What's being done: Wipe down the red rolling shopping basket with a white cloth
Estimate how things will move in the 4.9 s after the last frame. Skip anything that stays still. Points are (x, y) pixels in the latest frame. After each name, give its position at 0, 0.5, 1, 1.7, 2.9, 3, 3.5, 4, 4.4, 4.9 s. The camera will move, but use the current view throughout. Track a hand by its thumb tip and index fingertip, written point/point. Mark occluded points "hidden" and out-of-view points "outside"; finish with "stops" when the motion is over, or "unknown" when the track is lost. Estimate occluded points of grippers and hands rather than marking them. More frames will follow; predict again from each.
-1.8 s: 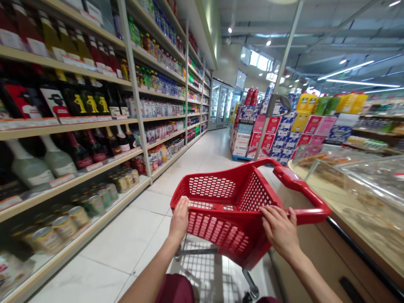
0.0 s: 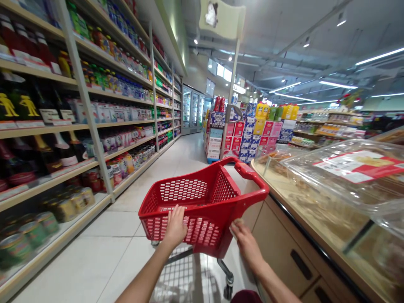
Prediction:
red rolling shopping basket: (193, 208) (192, 209) (193, 211) (191, 210) (195, 214) (195, 215) (200, 215) (200, 217) (193, 217) (192, 212)
white cloth: (237, 224) (238, 230) (245, 222) (235, 227) (208, 246) (200, 239) (158, 223) (163, 232) (197, 211) (240, 200)
left hand: (182, 225)/(185, 208) (179, 228)/(183, 209) (178, 229)/(183, 210) (177, 229)/(182, 211) (174, 235)/(182, 214) (171, 235)/(181, 214) (143, 230)/(153, 218) (141, 233)/(152, 220) (157, 235)/(167, 218) (184, 237)/(196, 214)
right hand: (245, 232)/(234, 223) (242, 232)/(233, 226) (246, 230)/(237, 221) (241, 227)/(232, 221) (205, 244)/(199, 244) (198, 245)/(191, 242) (158, 243)/(152, 237) (161, 245)/(156, 242) (199, 216)/(195, 214) (242, 206)/(237, 202)

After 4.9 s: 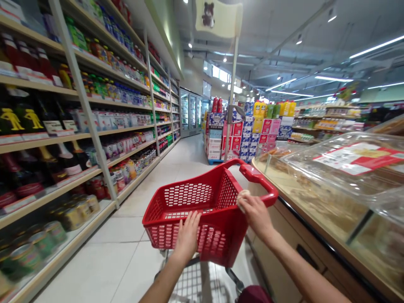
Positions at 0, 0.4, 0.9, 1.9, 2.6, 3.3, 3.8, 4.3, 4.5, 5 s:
white cloth: (243, 198) (245, 197) (267, 206) (267, 189) (265, 192) (240, 199) (272, 189) (261, 192) (253, 195) (270, 190)
left hand: (190, 237)/(200, 214) (193, 233)/(200, 211) (193, 233)/(200, 211) (194, 234)/(200, 214) (196, 235)/(203, 215) (200, 234)/(207, 213) (202, 233)/(208, 213) stops
right hand: (245, 204)/(240, 200) (249, 201)/(243, 196) (268, 219)/(260, 207) (261, 200)/(253, 195) (264, 201)/(256, 197) (254, 209)/(245, 203) (269, 204)/(259, 195) (261, 208)/(251, 200) (259, 207)/(250, 200) (264, 204)/(256, 196)

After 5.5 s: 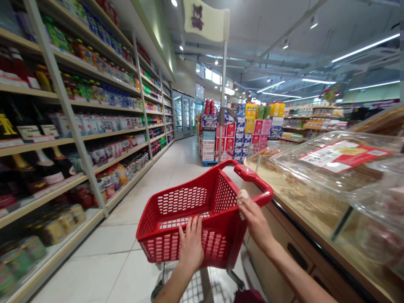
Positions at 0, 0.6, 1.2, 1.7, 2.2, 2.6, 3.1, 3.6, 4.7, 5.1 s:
red rolling shopping basket: (193, 215) (194, 214) (192, 213) (194, 212) (195, 213) (194, 213) (195, 212) (194, 215) (199, 219) (200, 218)
white cloth: (242, 199) (262, 193) (251, 215) (238, 236) (248, 218) (249, 220) (238, 211) (219, 216) (161, 235) (144, 242)
left hand: (194, 241)/(200, 217) (194, 242)/(201, 217) (194, 241)/(200, 217) (195, 240)/(201, 216) (195, 240)/(201, 216) (195, 240)/(201, 216) (195, 240)/(200, 216) (183, 246)/(188, 220) (134, 256)/(143, 232) (132, 257)/(142, 234)
right hand: (248, 212)/(239, 205) (262, 213)/(253, 202) (255, 232)/(245, 222) (247, 242)/(236, 234) (255, 233)/(245, 222) (258, 232)/(247, 219) (243, 227)/(235, 217) (223, 236)/(216, 228) (165, 256)/(156, 248) (144, 265)/(135, 260)

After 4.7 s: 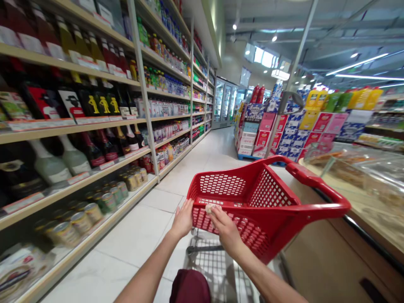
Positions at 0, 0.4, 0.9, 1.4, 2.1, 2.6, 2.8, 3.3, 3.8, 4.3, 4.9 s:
red rolling shopping basket: (245, 208) (246, 207) (244, 208) (243, 206) (240, 200) (239, 200) (238, 198) stops
white cloth: (211, 210) (196, 210) (221, 206) (234, 234) (246, 211) (259, 230) (270, 208) (298, 210) (276, 196) (289, 195) (321, 191)
left hand: (189, 218)/(195, 202) (188, 218)/(193, 204) (195, 218)/(200, 202) (210, 222)/(216, 203) (223, 221)/(229, 203) (231, 222)/(236, 203) (236, 221)/(240, 201) (237, 222)/(242, 201) stops
right hand: (214, 228)/(207, 219) (197, 228)/(190, 221) (224, 227)/(216, 218) (235, 236)/(227, 228) (252, 230)/(245, 219) (263, 237)/(256, 227) (278, 230)/(270, 219) (307, 231)/(295, 218) (290, 204)/(278, 196) (301, 202)/(290, 196) (320, 197)/(309, 189)

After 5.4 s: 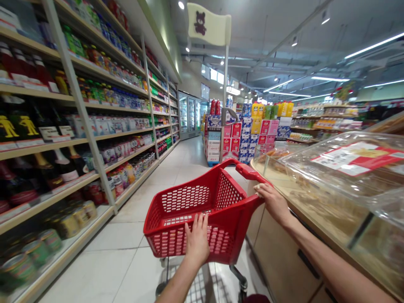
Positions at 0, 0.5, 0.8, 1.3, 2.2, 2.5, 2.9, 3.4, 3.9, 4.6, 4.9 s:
red rolling shopping basket: (198, 211) (195, 213) (196, 212) (196, 212) (197, 211) (198, 212) (199, 212) (199, 211) (202, 211) (203, 217) (204, 219)
white cloth: (259, 192) (241, 197) (266, 185) (261, 187) (240, 196) (266, 185) (265, 187) (227, 208) (222, 213) (171, 227) (173, 230)
left hand: (200, 242)/(205, 215) (200, 241)/(205, 216) (199, 240)/(205, 216) (198, 241)/(206, 217) (198, 242)/(206, 217) (199, 243)/(207, 217) (200, 242)/(208, 217) (216, 230)/(219, 208) (215, 216)/(221, 206) (171, 232)/(179, 222) (169, 234)/(176, 225)
right hand: (261, 197)/(249, 191) (250, 204)/(240, 200) (269, 195)/(258, 188) (262, 196)/(252, 189) (249, 205)/(239, 199) (269, 197)/(258, 189) (266, 199)/(256, 191) (237, 214)/(228, 198) (250, 209)/(239, 194) (235, 221)/(225, 209) (238, 222)/(228, 210)

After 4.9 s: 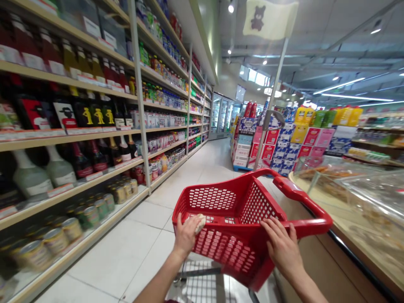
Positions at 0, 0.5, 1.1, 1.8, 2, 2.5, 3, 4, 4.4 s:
red rolling shopping basket: (232, 223) (232, 224) (233, 222) (230, 214) (231, 214) (237, 217) (234, 213) (233, 207) (233, 207)
white cloth: (200, 224) (184, 223) (202, 229) (221, 256) (219, 256) (215, 237) (224, 239) (250, 236) (250, 240)
left hand: (197, 226)/(203, 220) (184, 226)/(192, 219) (200, 228)/(205, 225) (215, 256)/(220, 254) (215, 261)/(221, 258) (215, 247)/(222, 244) (215, 239)/(221, 238) (209, 239)/(218, 229) (215, 246)/(224, 234)
right hand: (271, 239)/(260, 222) (269, 239)/(261, 224) (269, 232)/(264, 218) (248, 227)/(243, 219) (244, 228)/(240, 224) (251, 244)/(248, 233) (253, 243)/(249, 230) (252, 237)/(251, 232) (254, 248)/(251, 234)

